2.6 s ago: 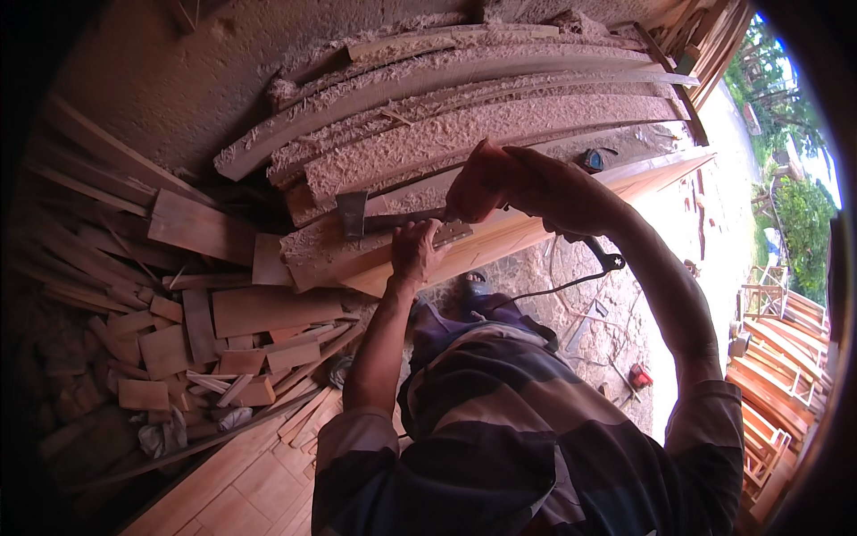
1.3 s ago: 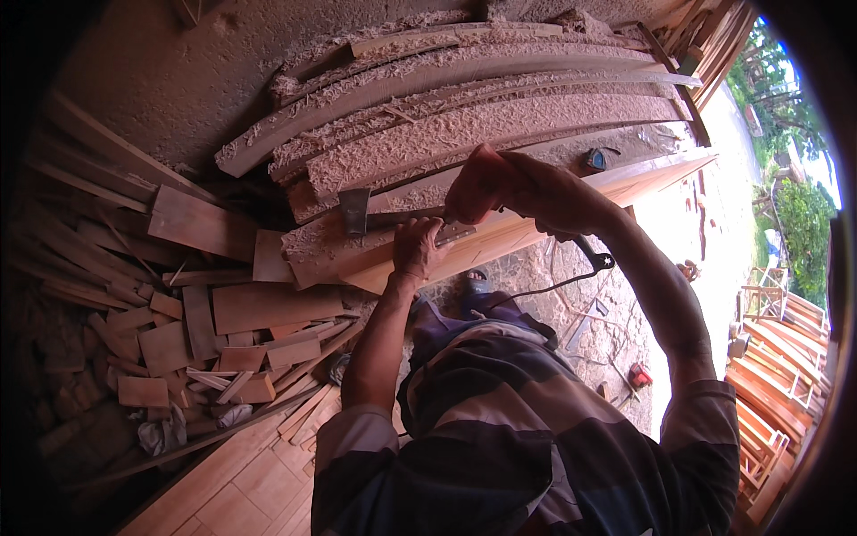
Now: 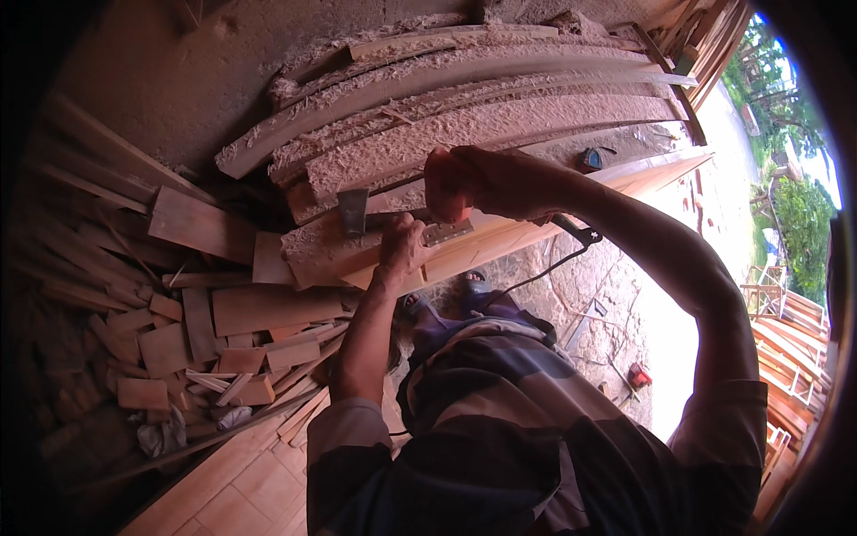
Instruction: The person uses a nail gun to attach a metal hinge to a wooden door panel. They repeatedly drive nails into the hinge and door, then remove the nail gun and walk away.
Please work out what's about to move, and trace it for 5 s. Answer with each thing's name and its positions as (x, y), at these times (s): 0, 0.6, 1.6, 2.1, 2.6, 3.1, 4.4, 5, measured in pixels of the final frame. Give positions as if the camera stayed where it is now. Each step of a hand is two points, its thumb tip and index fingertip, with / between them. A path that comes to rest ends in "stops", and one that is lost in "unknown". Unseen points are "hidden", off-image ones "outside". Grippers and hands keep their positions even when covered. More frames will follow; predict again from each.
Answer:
red corded electric drill: (458, 185) (457, 188) (449, 177) (447, 181) (445, 180) (443, 182) (439, 183) (446, 186)
right hand: (461, 194)/(459, 171) (459, 199)/(455, 169) (450, 183)/(455, 163) (449, 187)/(452, 166) (445, 177)/(457, 168) (446, 181)/(447, 167) (454, 191)/(444, 161) (455, 195)/(442, 185)

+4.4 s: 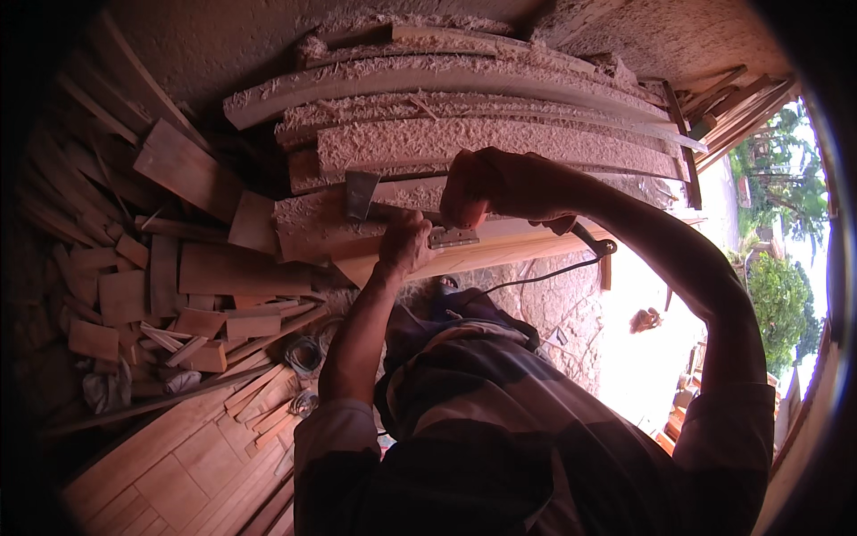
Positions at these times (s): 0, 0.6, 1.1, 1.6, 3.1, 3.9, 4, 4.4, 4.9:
left hand: (437, 250)/(425, 232) (436, 249)/(422, 228) (412, 195)/(411, 200) (436, 142)/(449, 151) (414, 143)/(441, 161) (415, 144)/(444, 161) (416, 136)/(445, 155) (436, 130)/(445, 150) (429, 143)/(436, 161)
right hand: (485, 202)/(478, 169) (488, 208)/(474, 193) (497, 191)/(490, 170) (488, 191)/(478, 169) (462, 189)/(458, 162) (473, 192)/(463, 170) (477, 187)/(468, 164) (492, 181)/(484, 161) (483, 193)/(475, 173)

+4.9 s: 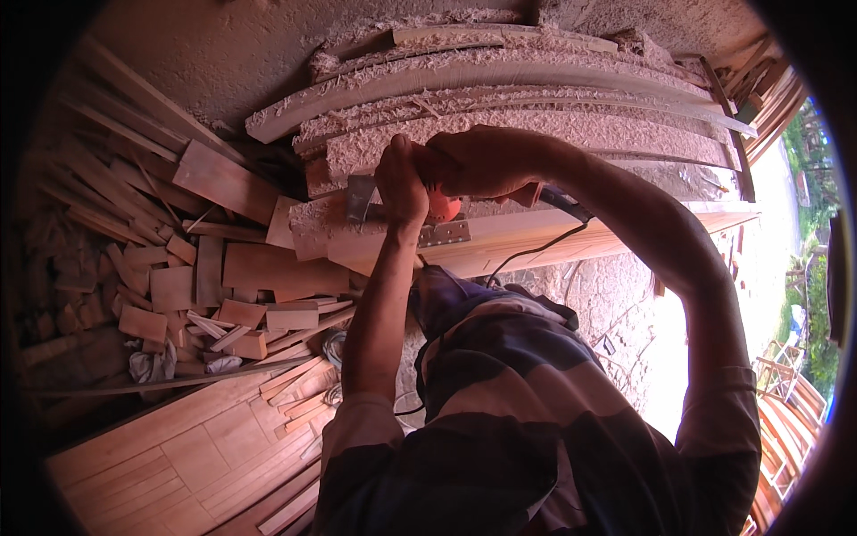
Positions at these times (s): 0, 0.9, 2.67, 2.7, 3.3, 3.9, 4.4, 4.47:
red corded electric drill: (442, 185) (441, 193) (523, 150) (528, 150) (541, 178) (553, 187) (572, 204) (573, 203)
left hand: (398, 142)/(415, 159) (404, 161)/(417, 170) (450, 255)/(426, 227) (452, 255)/(430, 229) (454, 250)/(454, 230) (440, 212)/(448, 205) (431, 201)/(438, 196) (434, 202)/(439, 196)
right hand: (440, 187)/(440, 166) (431, 196)/(444, 184) (550, 178)/(546, 121) (557, 179)/(554, 121) (560, 208)/(566, 155) (569, 219)/(576, 170) (594, 247)/(598, 196) (596, 247)/(599, 195)

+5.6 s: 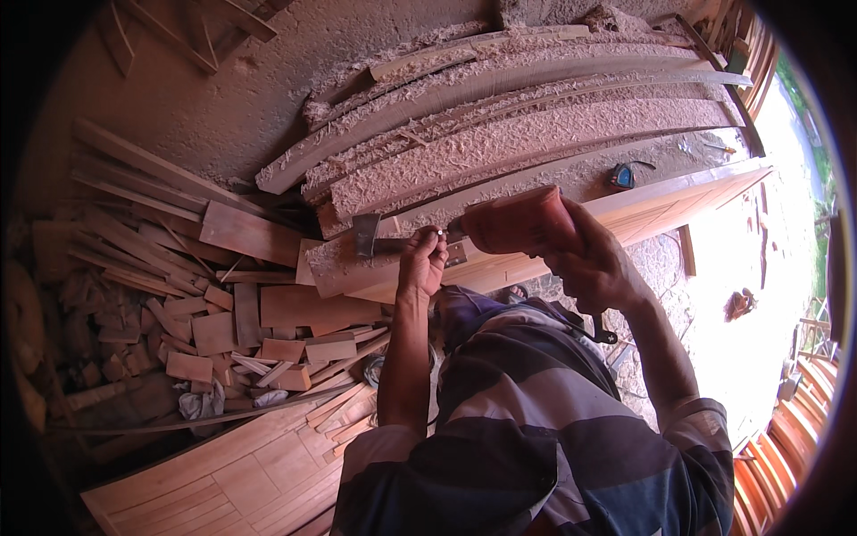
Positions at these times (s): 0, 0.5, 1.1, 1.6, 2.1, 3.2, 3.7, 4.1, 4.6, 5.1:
red corded electric drill: (525, 222) (528, 220) (526, 219) (521, 213) (507, 211) (459, 204) (445, 204) stops
left hand: (433, 232)/(434, 227) (438, 231)/(438, 226) (445, 230)/(445, 225) (448, 232)/(449, 227) (437, 232)/(442, 232) (446, 234)/(446, 224) (453, 236)/(455, 229) (452, 237)/(455, 231) (454, 238)/(455, 229) (398, 187)/(415, 193)
right hand: (553, 259)/(550, 200) (555, 254)/(552, 198) (556, 253)/(553, 197) (553, 243)/(545, 179) (543, 239)/(534, 176) (461, 203)/(471, 190) (443, 206)/(460, 194) (445, 206)/(458, 194) (445, 204)/(458, 192) (433, 202)/(458, 198)

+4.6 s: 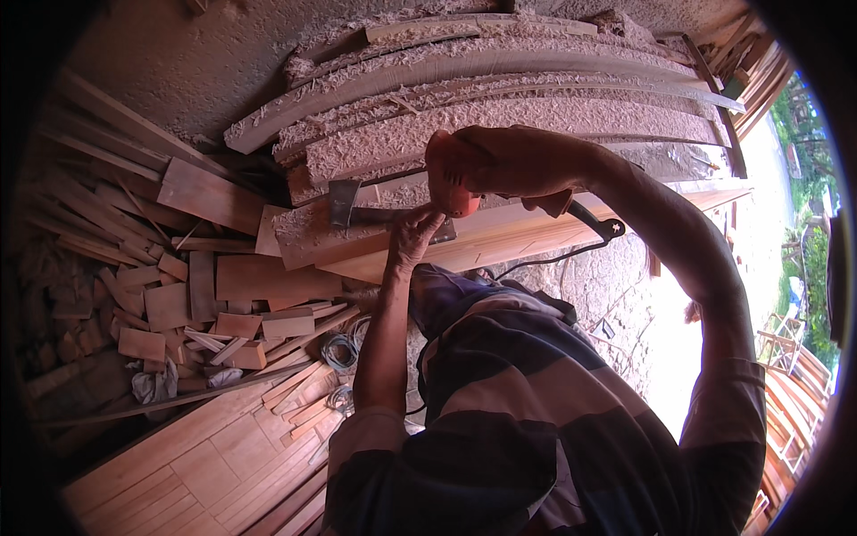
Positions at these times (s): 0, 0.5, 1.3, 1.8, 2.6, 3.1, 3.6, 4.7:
red corded electric drill: (458, 174) (454, 176) (459, 180) (457, 186) (495, 165) (515, 172) (515, 177) (496, 179)
small metal screw: hidden hidden hidden hidden (384, 204) (399, 205) (407, 210) (409, 209)
left hand: (443, 213)/(444, 204) (397, 150)/(412, 160) (426, 141)/(432, 160) (433, 159)/(435, 170) (374, 215)/(373, 199) (391, 217)/(395, 199) (400, 213)/(399, 206) (401, 212)/(402, 206)
right hand: (462, 173)/(469, 163) (447, 169)/(467, 170) (445, 169)/(468, 177) (445, 190)/(450, 175) (526, 192)/(520, 132) (548, 206)/(546, 138) (554, 212)/(545, 142) (539, 210)/(528, 141)

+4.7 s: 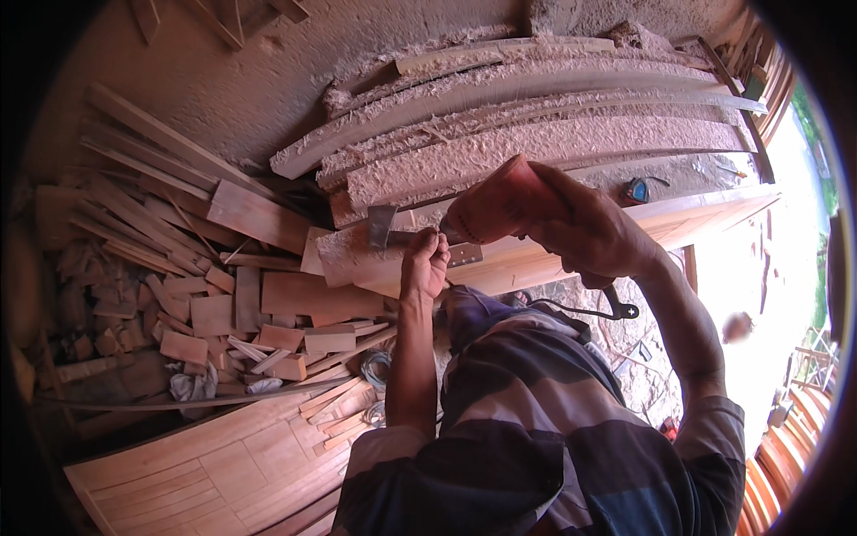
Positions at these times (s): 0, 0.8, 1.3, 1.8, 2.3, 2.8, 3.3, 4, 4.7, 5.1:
red corded electric drill: (502, 202) (503, 200) (504, 199) (504, 201) (489, 201) (474, 205) (464, 210) stops
left hand: (432, 235)/(433, 229) (433, 236)/(433, 230) (434, 236)/(434, 231) (448, 239)/(449, 234) (455, 245)/(455, 244) (423, 227)/(442, 224) (421, 187)/(456, 187) (426, 187)/(455, 179) (418, 192)/(457, 183) (422, 192)/(460, 189)
right hand: (541, 229)/(532, 165) (536, 229)/(531, 170) (534, 227)/(527, 166) (535, 224)/(526, 161) (515, 216)/(503, 168) (485, 212)/(488, 193) (454, 210)/(473, 202) stops

